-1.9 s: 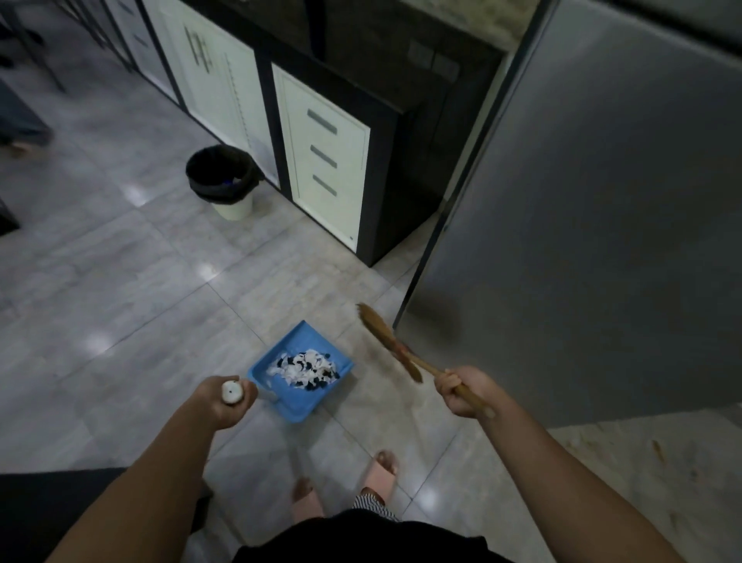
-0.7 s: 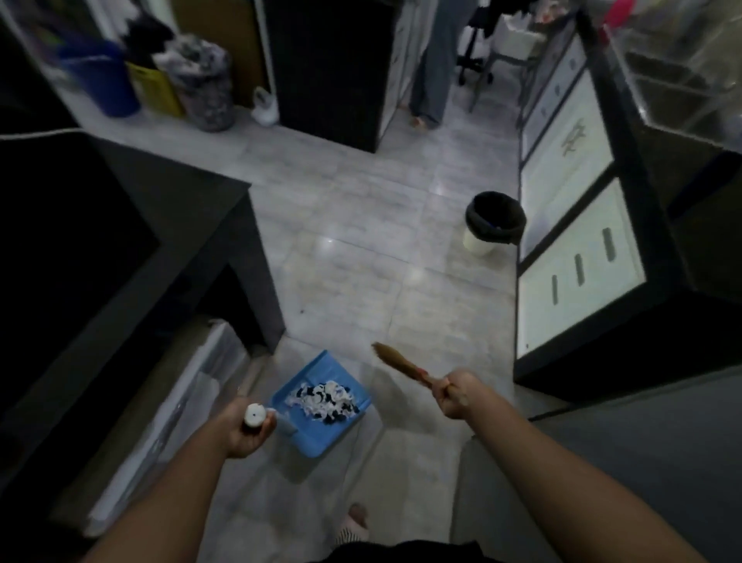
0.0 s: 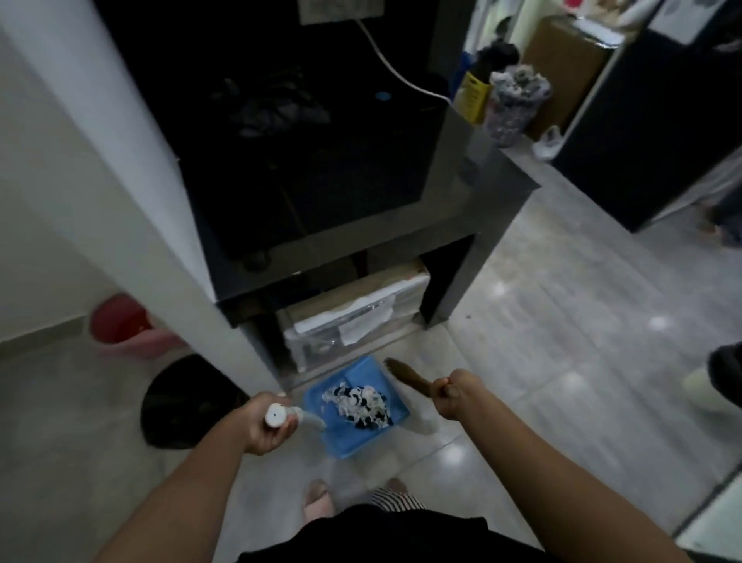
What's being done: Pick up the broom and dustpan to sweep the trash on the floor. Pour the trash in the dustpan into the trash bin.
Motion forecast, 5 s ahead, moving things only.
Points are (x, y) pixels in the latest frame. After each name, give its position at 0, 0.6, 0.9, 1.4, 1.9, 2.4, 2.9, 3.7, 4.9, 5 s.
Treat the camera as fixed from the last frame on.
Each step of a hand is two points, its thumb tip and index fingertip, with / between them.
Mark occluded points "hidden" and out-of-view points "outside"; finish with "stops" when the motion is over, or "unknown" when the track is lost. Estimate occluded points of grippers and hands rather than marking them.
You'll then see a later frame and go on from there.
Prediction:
blue dustpan with white handle: (350, 407) (280, 478) (251, 503) (125, 521) (76, 536) outside outside outside outside outside
brown broom with wooden handle: (422, 384) (327, 420) (288, 437) (190, 447) (141, 505) outside outside outside outside outside
pile of paper scraps: (359, 405) (303, 444) (290, 456) (270, 459) (283, 442) (233, 419) (182, 430) (169, 361) (190, 413) (190, 413)
left hand: (290, 405)/(298, 424) (198, 528)/(218, 542) outside outside outside outside outside outside outside outside
right hand: (441, 384)/(446, 383) (347, 412)/(334, 397) (307, 429)/(302, 425) (194, 465)/(193, 443) (145, 527)/(139, 499) outside outside outside outside outside

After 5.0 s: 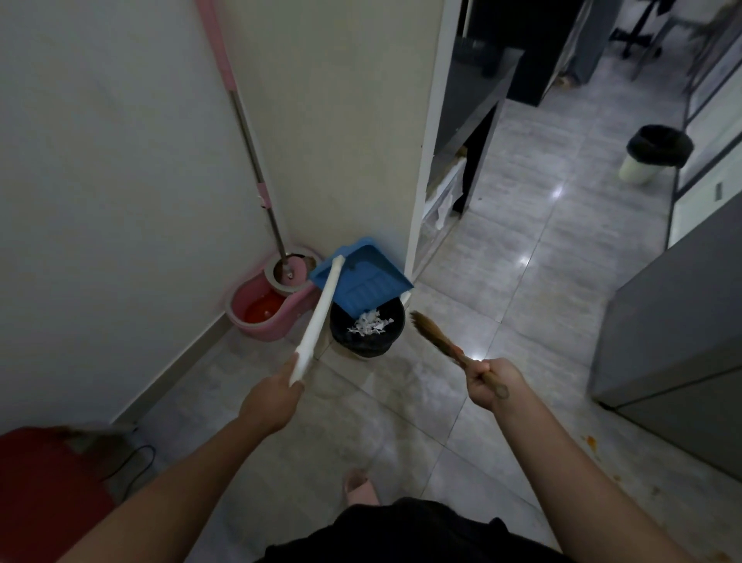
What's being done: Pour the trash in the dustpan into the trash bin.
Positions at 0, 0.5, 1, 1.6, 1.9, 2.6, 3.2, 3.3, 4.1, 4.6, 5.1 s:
blue dustpan with white handle: (358, 280) (358, 280) (293, 357) (172, 399) (129, 383) (100, 322) (94, 292) (95, 291) (84, 281) (78, 281) (79, 285)
brown broom with wooden handle: (457, 352) (466, 363) (464, 418) (314, 401) (233, 380) (166, 348) (164, 318) (164, 317) (146, 309) stops
left hand: (299, 377)/(290, 347) (313, 377)/(299, 352) (280, 383)/(286, 383) (132, 405)/(139, 412) (86, 374)/(89, 380) (64, 308)/(66, 314) (77, 274)/(80, 276) (84, 272)/(86, 274) (78, 261)/(86, 257) (77, 257)/(73, 253) (65, 261)/(78, 261)
right hand: (478, 369)/(470, 361) (500, 385)/(489, 377) (479, 401)/(481, 392) (294, 368)/(285, 366) (198, 341)/(186, 338) (116, 293)/(116, 292) (112, 278)/(109, 278) (112, 276)/(111, 276) (89, 253)/(99, 255) (87, 254)/(95, 256) (88, 250)/(101, 246)

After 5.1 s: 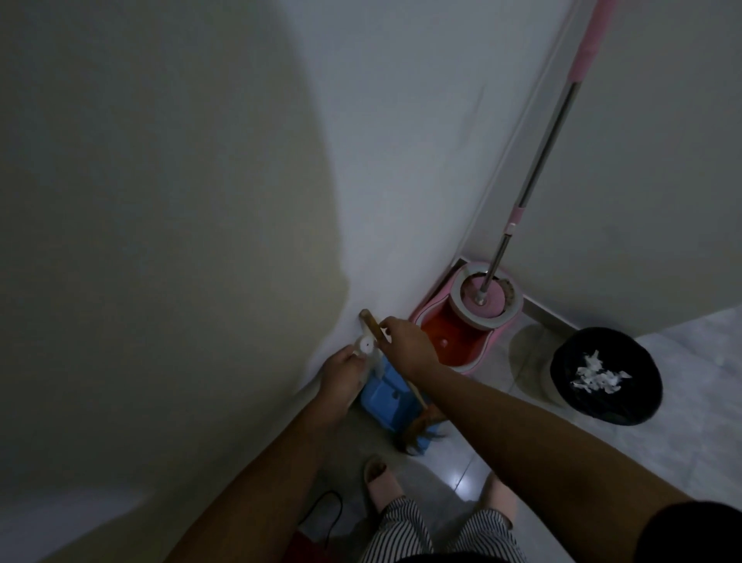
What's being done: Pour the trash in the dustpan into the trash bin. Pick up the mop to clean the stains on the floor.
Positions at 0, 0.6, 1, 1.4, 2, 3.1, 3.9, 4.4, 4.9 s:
blue dustpan with white handle: (390, 398) (403, 407) (395, 382) (395, 382) hidden hidden hidden hidden hidden
brown broom with wooden handle: (412, 390) (422, 401) (422, 401) (422, 401) hidden hidden hidden hidden hidden
pink spin mop: (547, 145) (547, 145) (547, 145) (547, 145) (545, 107) outside hidden hidden outside
left hand: (365, 361)/(366, 352) (395, 358)/(382, 341) (476, 291)/(451, 257) (553, 181)/(519, 163) (556, 151)/(538, 149) outside unknown
right hand: (376, 336)/(380, 323) (409, 327)/(419, 302) (527, 259)/(543, 233) (594, 126)/(608, 111) (580, 66)/(572, 65) unknown

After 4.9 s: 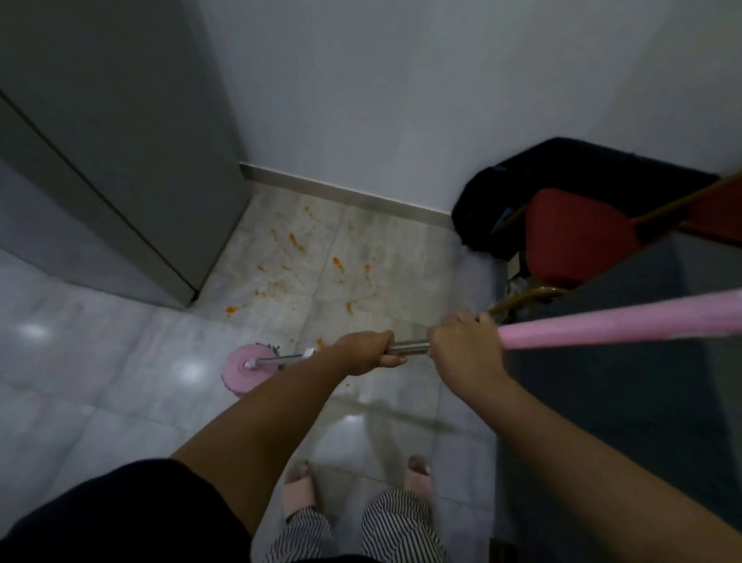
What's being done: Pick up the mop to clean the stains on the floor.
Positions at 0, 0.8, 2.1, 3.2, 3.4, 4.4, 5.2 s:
pink spin mop: (408, 347) (432, 396) (427, 430) (451, 443) (432, 429) (278, 313) (376, 410)
left hand: (404, 360)/(385, 352) (424, 383)/(413, 388) (428, 418)/(421, 430) (457, 435)/(453, 444) (438, 422)/(434, 431) (279, 303)/(275, 311) (377, 399)/(381, 405)
right hand: (435, 340)/(432, 335) (465, 398)/(465, 395) (467, 453)/(461, 437) (494, 474)/(486, 466) (472, 462)/(467, 459) (283, 315)/(287, 322) (396, 434)/(396, 434)

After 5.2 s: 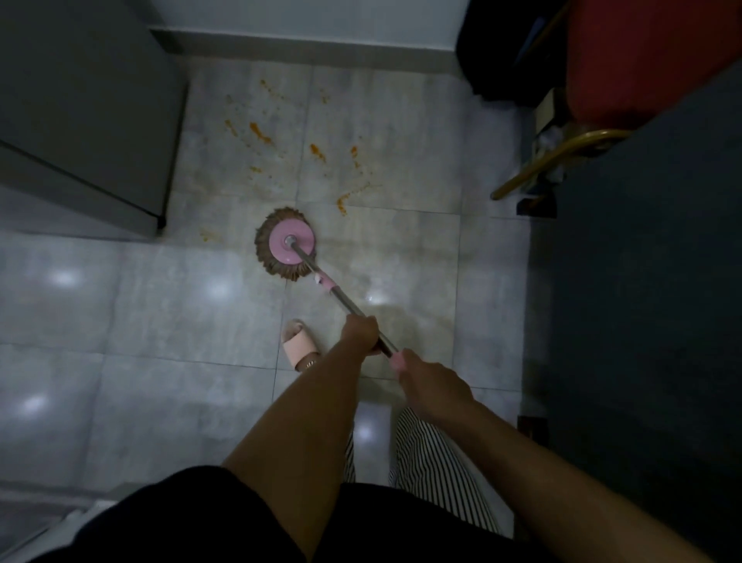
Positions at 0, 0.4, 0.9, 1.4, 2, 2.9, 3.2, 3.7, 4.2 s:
pink spin mop: (373, 332) (330, 288) (227, 186) (286, 282) (282, 305) (336, 262) (367, 265) (258, 147) (235, 123)
left hand: (374, 319)/(378, 325) (331, 276)/(324, 281) (233, 179)/(234, 187) (289, 273)/(289, 282) (285, 297)/(285, 308) (343, 259)/(340, 266) (371, 260)/(366, 267) (264, 143)/(267, 151) (244, 123)/(244, 135)
right hand: (396, 367)/(397, 363) (345, 313)/(350, 306) (229, 200)/(242, 203) (300, 304)/(304, 300) (294, 323)/(299, 312) (354, 289)/(359, 284) (384, 296)/(385, 294) (257, 151)/(264, 159) (237, 131)/(245, 141)

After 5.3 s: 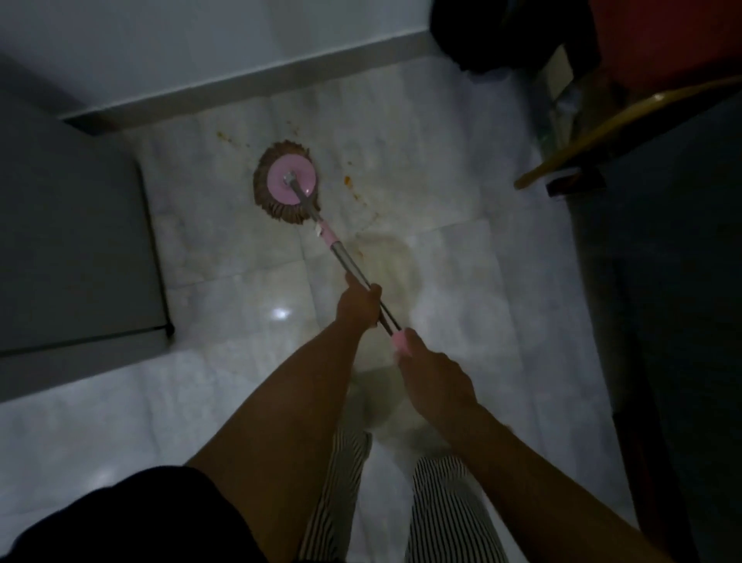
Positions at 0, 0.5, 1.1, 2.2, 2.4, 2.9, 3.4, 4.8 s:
pink spin mop: (376, 304) (268, 222) (447, 404) (341, 186) (352, 201) (488, 310) (679, 535) (180, 487)
left hand: (369, 278)/(345, 268) (274, 208)/(269, 215) (444, 384)/(423, 378) (341, 177)/(331, 191) (351, 190)/(338, 198) (483, 294)/(457, 293) (657, 494)/(619, 480) (179, 469)/(194, 460)
right hand: (391, 340)/(395, 319) (273, 246)/(278, 252) (501, 488)/(491, 465) (362, 213)/(363, 220) (376, 230)/(378, 227) (541, 365)/(526, 354) outside (190, 518)/(211, 513)

